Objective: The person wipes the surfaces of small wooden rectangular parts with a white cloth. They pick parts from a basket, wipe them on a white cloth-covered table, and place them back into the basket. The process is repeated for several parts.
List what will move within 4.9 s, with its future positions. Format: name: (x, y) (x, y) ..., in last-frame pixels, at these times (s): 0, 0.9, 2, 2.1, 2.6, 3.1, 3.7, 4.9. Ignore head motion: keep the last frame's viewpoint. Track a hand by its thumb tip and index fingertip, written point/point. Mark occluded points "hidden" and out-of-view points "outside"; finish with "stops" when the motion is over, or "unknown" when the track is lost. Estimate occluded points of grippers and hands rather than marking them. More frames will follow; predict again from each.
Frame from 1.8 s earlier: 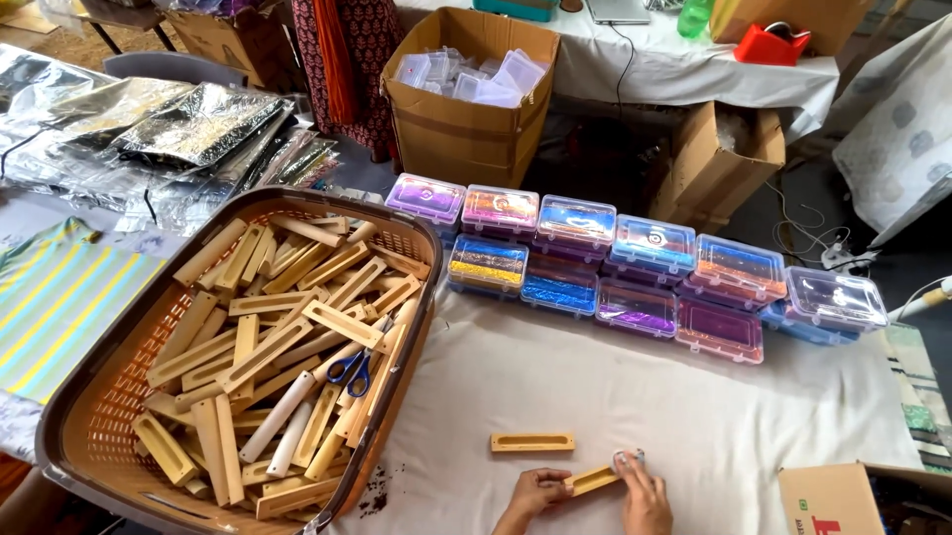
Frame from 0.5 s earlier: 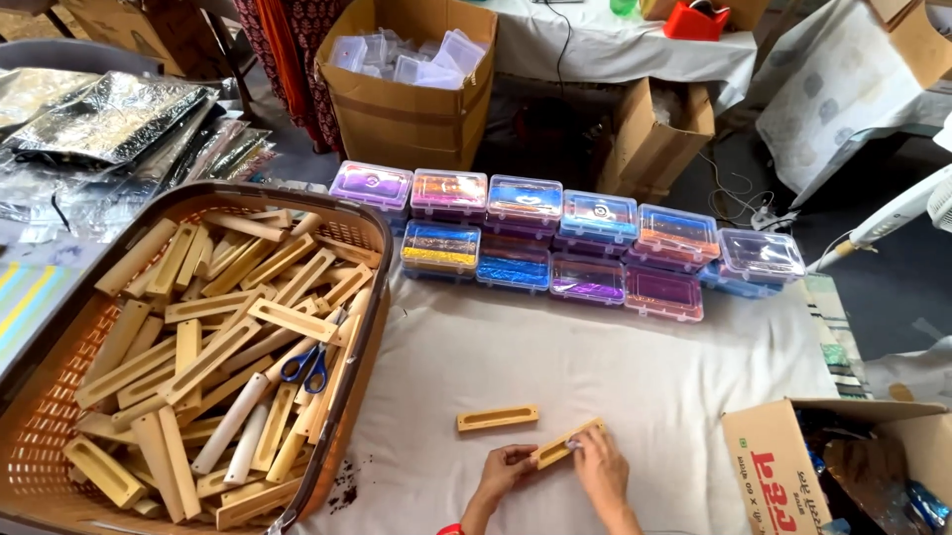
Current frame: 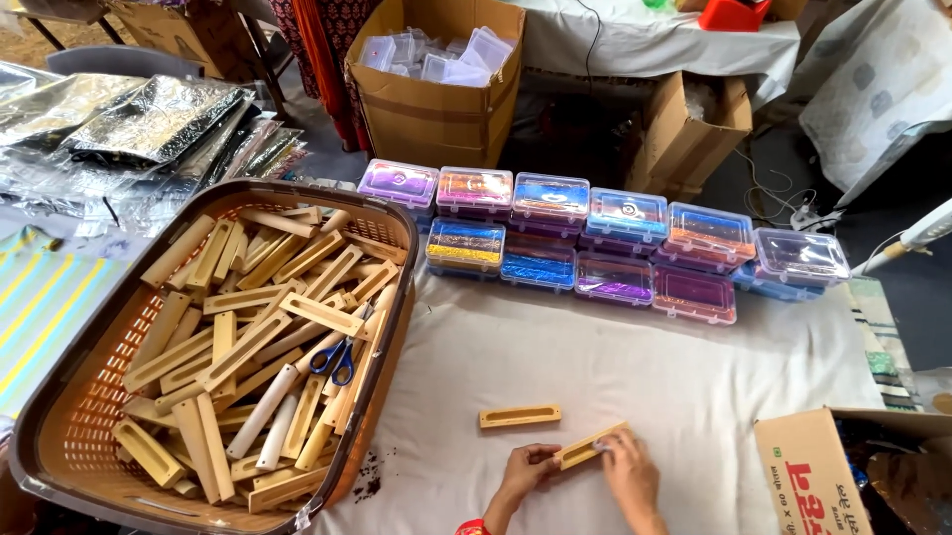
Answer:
small white wiping cloth: (602, 444) (586, 449) (607, 443) (621, 438) (602, 446) (614, 435) (578, 456) (617, 435)
right hand: (601, 454)/(601, 444) (592, 480)/(573, 442) (603, 455)/(594, 443) (614, 447)/(609, 437) (606, 456)/(603, 436) (614, 462)/(597, 434) (578, 466)/(572, 454) (617, 460)/(605, 431)

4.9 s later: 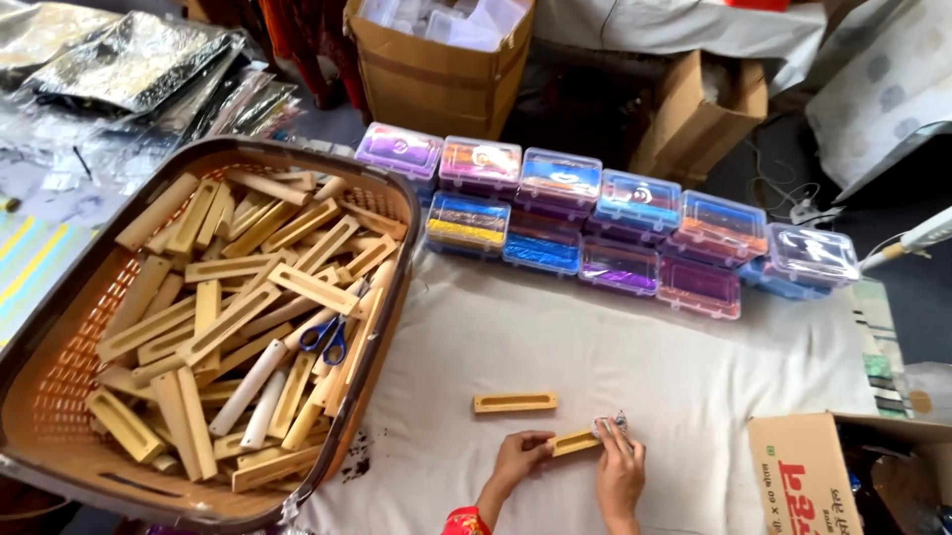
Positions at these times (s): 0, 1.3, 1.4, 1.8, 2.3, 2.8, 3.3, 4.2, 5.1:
slotted wooden block: (585, 440) (579, 425) (581, 427) (584, 418) (593, 428) (587, 425) (588, 423) (578, 429) (578, 426)
small white wiping cloth: (611, 425) (598, 408) (624, 403) (630, 406) (636, 439) (610, 417) (622, 405) (579, 428) (572, 424)
left hand: (551, 445)/(554, 436) (541, 435)/(543, 425) (543, 436)/(544, 426) (547, 431)/(541, 415) (557, 446)/(554, 433) (554, 444)/(550, 434) (552, 443)/(546, 432) (545, 438)/(546, 425) (540, 430)/(545, 420)
right hand: (609, 449)/(600, 421) (595, 443)/(583, 412) (622, 430)/(613, 397) (635, 423)/(635, 401) (635, 453)/(638, 436) (616, 439)/(608, 418) (629, 415)/(623, 399) (593, 454)/(575, 424) (573, 444)/(569, 429)

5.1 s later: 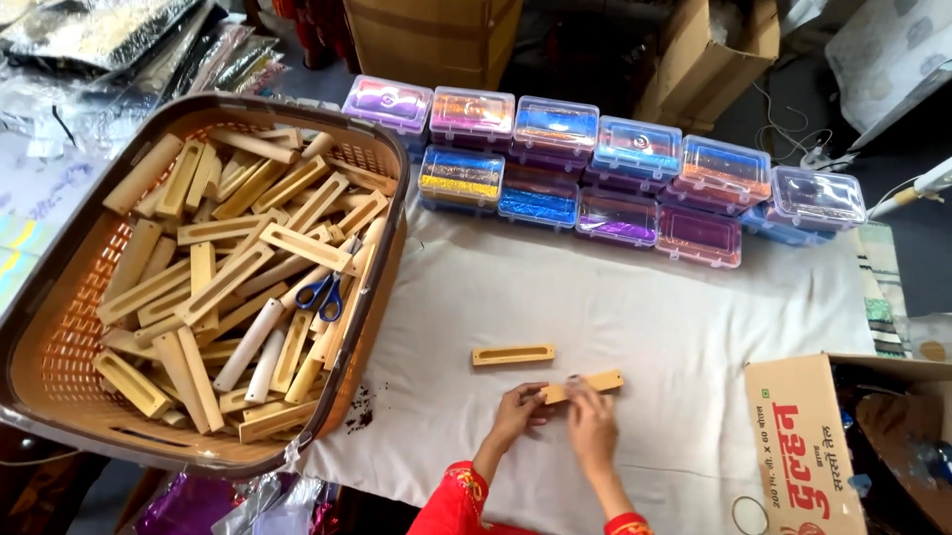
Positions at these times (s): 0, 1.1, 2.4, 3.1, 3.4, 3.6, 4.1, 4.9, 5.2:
slotted wooden block: (580, 388) (594, 408) (587, 394) (592, 391) (595, 402) (586, 405) (587, 405) (581, 395) (581, 396)
small white wiping cloth: (574, 386) (627, 400) (630, 378) (641, 376) (573, 404) (596, 401) (585, 407) (556, 400) (583, 395)
left hand: (542, 393)/(547, 383) (559, 415)/(562, 405) (554, 414)/(547, 372) (557, 408)/(559, 396) (558, 418)/(561, 409) (558, 417)/(556, 394) (557, 426)/(554, 406) (537, 395)/(543, 389) (544, 395)/(548, 390)
right hand: (574, 405)/(571, 391) (628, 419)/(625, 398) (636, 399)/(631, 376) (642, 400)/(635, 378) (584, 426)/(576, 396) (598, 418)/(590, 401) (583, 415)/(583, 404) (572, 423)/(560, 394) (586, 415)/(580, 388)

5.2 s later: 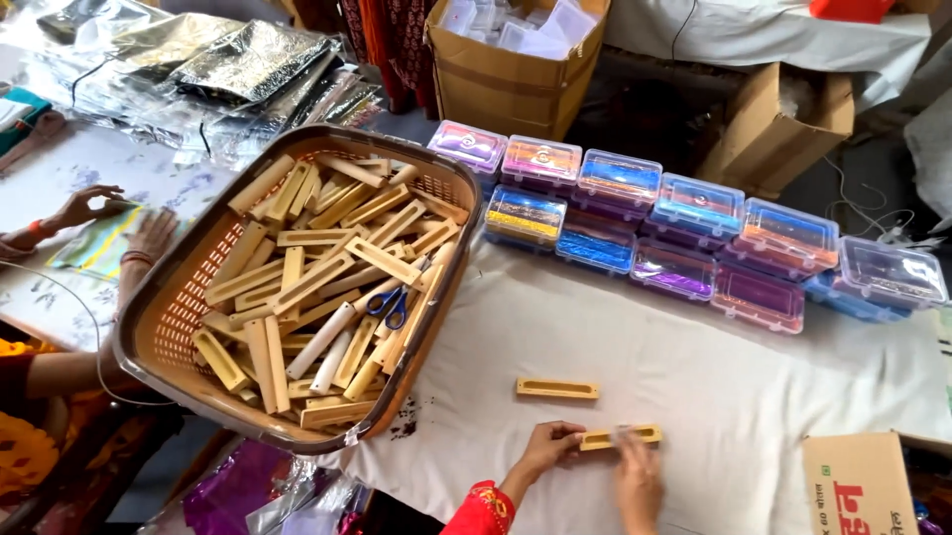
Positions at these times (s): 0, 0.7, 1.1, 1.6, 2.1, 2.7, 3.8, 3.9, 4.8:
small white wiping cloth: (622, 437) (619, 440) (591, 431) (586, 439) (611, 445) (646, 446) (633, 447) (651, 446) (591, 441)
right hand: (623, 458)/(619, 429) (611, 456)/(610, 437) (601, 461)/(586, 428) (598, 460)/(597, 436) (605, 457)/(603, 439) (638, 462)/(635, 441) (642, 464)/(630, 437) (656, 463)/(650, 435) (609, 463)/(601, 431)

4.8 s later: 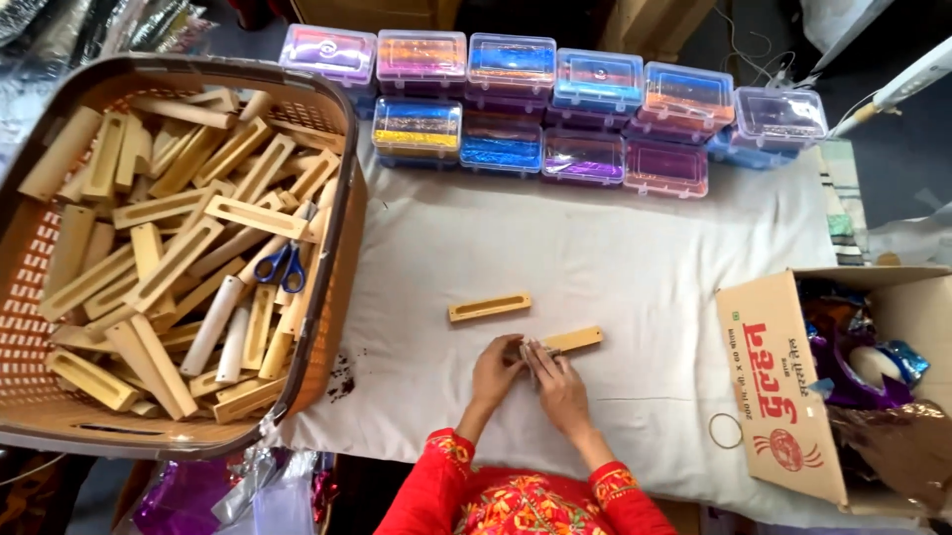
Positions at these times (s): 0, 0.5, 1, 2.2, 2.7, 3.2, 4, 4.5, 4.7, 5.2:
slotted wooden block: (562, 343) (564, 342) (529, 341) (485, 267) stops
slotted wooden block: (489, 308) (489, 308) (489, 308) (494, 306) (527, 306) (555, 333) stops
small white wiping cloth: (533, 354) (534, 348) (605, 349) (604, 343) (598, 343) (537, 346) (526, 346) (531, 346) (567, 334) (556, 342)
left hand: (527, 361)/(521, 337) (527, 362)/(520, 343) (496, 353)/(497, 331) (471, 324)/(464, 299) (501, 325)/(493, 310) (520, 356)/(522, 341) stops
right hand: (553, 369)/(540, 343) (550, 373)/(525, 342) (611, 352)/(612, 329) (610, 348)/(609, 329) (608, 343)/(606, 324) (550, 358)/(544, 342) (539, 354)/(535, 338) (554, 365)/(540, 343) (575, 356)/(553, 336) (564, 349)/(556, 341)

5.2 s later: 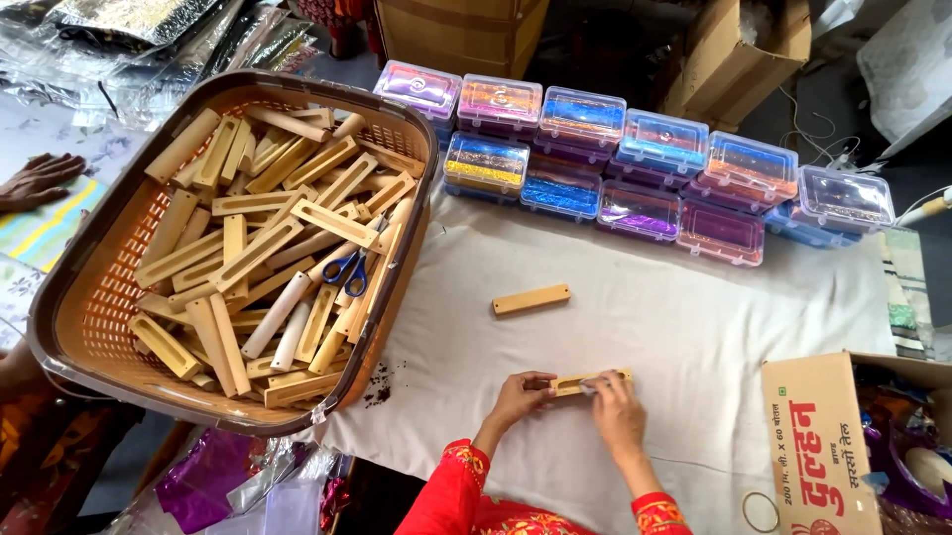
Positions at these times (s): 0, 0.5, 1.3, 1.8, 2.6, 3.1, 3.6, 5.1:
left hand: (554, 392)/(555, 378) (548, 395)/(549, 380) (551, 393)/(555, 380) (559, 392)/(561, 378) (557, 387)/(562, 403) stops
right hand: (599, 395)/(592, 385) (603, 399)/(595, 386) (586, 415)/(574, 386) (583, 409)/(574, 387) (602, 401)/(588, 373) (602, 405)/(588, 379) (611, 415)/(600, 384) (583, 414)/(579, 387)

